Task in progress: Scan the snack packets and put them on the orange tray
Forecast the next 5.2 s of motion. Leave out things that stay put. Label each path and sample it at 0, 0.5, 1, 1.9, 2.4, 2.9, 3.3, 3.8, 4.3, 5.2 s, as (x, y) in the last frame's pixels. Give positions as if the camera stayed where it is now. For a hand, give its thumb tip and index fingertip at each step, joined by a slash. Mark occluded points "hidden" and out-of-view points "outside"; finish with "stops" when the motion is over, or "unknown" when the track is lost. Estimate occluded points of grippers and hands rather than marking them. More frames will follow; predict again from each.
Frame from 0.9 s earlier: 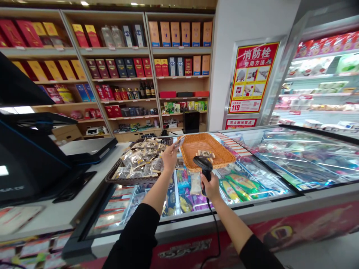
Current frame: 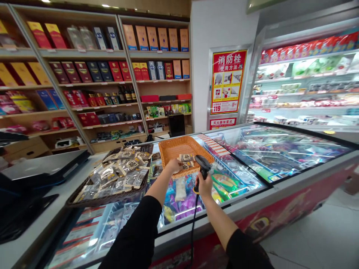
black handheld barcode scanner: (203, 167) (197, 170) (173, 177) (181, 175) (193, 171) (193, 170) (171, 178) (153, 185) (162, 181) (203, 163)
small clear snack packet: (186, 158) (169, 154) (152, 159) (130, 153) hidden hidden hidden hidden hidden hidden
small clear snack packet: hidden hidden hidden hidden hidden (159, 172) (140, 163) (138, 169) (126, 163) hidden
left hand: (182, 169)/(183, 166) (171, 154)/(171, 156) (153, 159)/(154, 158) (130, 160)/(132, 151) (162, 166)/(165, 163) (163, 176)/(162, 175) (139, 169)/(138, 168) (135, 171)/(134, 172) (123, 167)/(122, 164) (185, 162)/(187, 160)
right hand: (198, 171)/(200, 175) (192, 176)/(194, 179) (170, 187)/(172, 188) (177, 183)/(179, 186) (188, 176)/(191, 181) (189, 175)/(190, 180) (168, 188)/(170, 189) (151, 196)/(153, 194) (160, 189)/(163, 190) (199, 167)/(201, 172)

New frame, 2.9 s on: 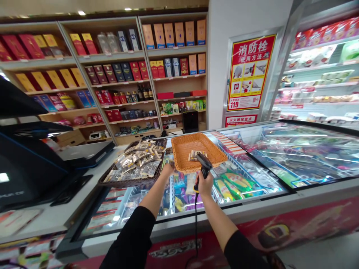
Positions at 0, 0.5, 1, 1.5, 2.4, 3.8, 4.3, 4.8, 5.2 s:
black handheld barcode scanner: (204, 165) (182, 171) (165, 175) (174, 172) (215, 159) (191, 166) (196, 166) (215, 160) (216, 160)
small clear snack packet: (172, 164) (155, 154) (153, 159) (143, 154) hidden hidden hidden hidden hidden
small clear snack packet: (195, 155) (195, 155) (195, 155) (195, 155) (200, 157) (174, 149) (146, 149) hidden hidden
small clear snack packet: hidden hidden hidden hidden hidden (199, 160) (199, 160) (200, 160) (187, 147)
left hand: (175, 169)/(174, 167) (154, 159)/(153, 159) (151, 162)/(150, 162) (140, 156)/(140, 154) (197, 158)/(199, 156) (175, 154)/(171, 154) (155, 155)/(153, 148) (200, 165)/(202, 161) (190, 148)/(188, 149)
right hand: (200, 170)/(201, 175) (179, 179)/(181, 180) (164, 185)/(165, 183) (172, 179)/(175, 181) (210, 163)/(212, 168) (188, 173)/(190, 175) (192, 171)/(194, 173) (211, 164)/(214, 168) (211, 164)/(213, 168)

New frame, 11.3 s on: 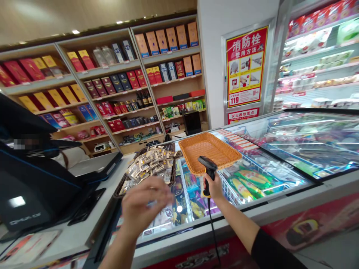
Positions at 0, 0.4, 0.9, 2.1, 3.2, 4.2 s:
black handheld barcode scanner: (209, 167) (207, 167) (207, 167) (195, 172) (201, 160) hidden
small clear snack packet: hidden hidden (163, 157) (176, 158) (203, 153) (203, 153)
small clear snack packet: hidden hidden hidden hidden (156, 156) (176, 154)
left hand: (169, 180)/(169, 177) (164, 158)/(163, 155) (163, 157)/(163, 154) (174, 156)/(172, 163) (156, 160)/(156, 154) (175, 159)/(177, 158)
right hand: (204, 172)/(208, 176) (203, 172)/(206, 176) (203, 173)/(205, 176) (195, 181)/(194, 178) (198, 164)/(201, 168) unknown

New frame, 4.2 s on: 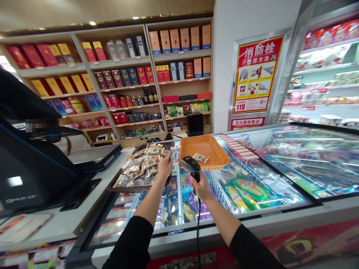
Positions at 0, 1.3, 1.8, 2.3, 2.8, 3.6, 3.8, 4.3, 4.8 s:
black handheld barcode scanner: hidden (193, 168) (210, 165) (203, 167) (196, 170) (193, 170) (188, 172) (188, 171) (207, 165)
small clear snack packet: (174, 155) (178, 156) (198, 155) (192, 163) stops
small clear snack packet: hidden hidden hidden hidden (153, 161) (169, 154) (170, 154) (171, 155) (190, 148)
left hand: (173, 160)/(174, 159) (174, 161)/(176, 157) (183, 159)/(191, 153) (168, 157)/(172, 152) (152, 167)/(154, 161) (171, 159)/(172, 158) (169, 158)/(170, 158) (169, 159)/(171, 159) (181, 155)/(186, 148)

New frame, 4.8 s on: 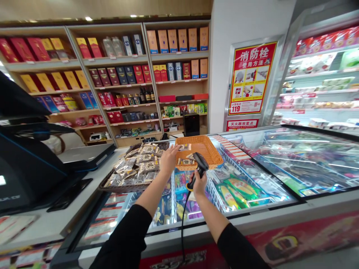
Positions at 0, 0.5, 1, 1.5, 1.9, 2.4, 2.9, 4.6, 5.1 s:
black handheld barcode scanner: (200, 164) (201, 164) (188, 169) (181, 170) (178, 172) (192, 167) (201, 163) (181, 172) (208, 165)
small clear snack packet: (184, 147) (189, 158) hidden hidden hidden hidden hidden hidden hidden
small clear snack packet: hidden hidden (148, 161) (161, 154) (163, 156) (169, 153) hidden hidden hidden
small clear snack packet: hidden hidden hidden hidden hidden hidden hidden (167, 156) (193, 149)
left hand: (174, 155)/(180, 147) (185, 160)/(187, 159) (150, 165)/(152, 160) (160, 157)/(162, 157) (162, 158)/(162, 163) (166, 157)/(169, 153) unknown
right hand: (195, 169)/(197, 172) (196, 168)/(197, 172) (183, 176)/(185, 180) (178, 180)/(180, 181) (176, 182)/(178, 182) (188, 172)/(190, 175) (198, 167)/(198, 171) (180, 181)/(181, 181) (203, 167)/(204, 171)

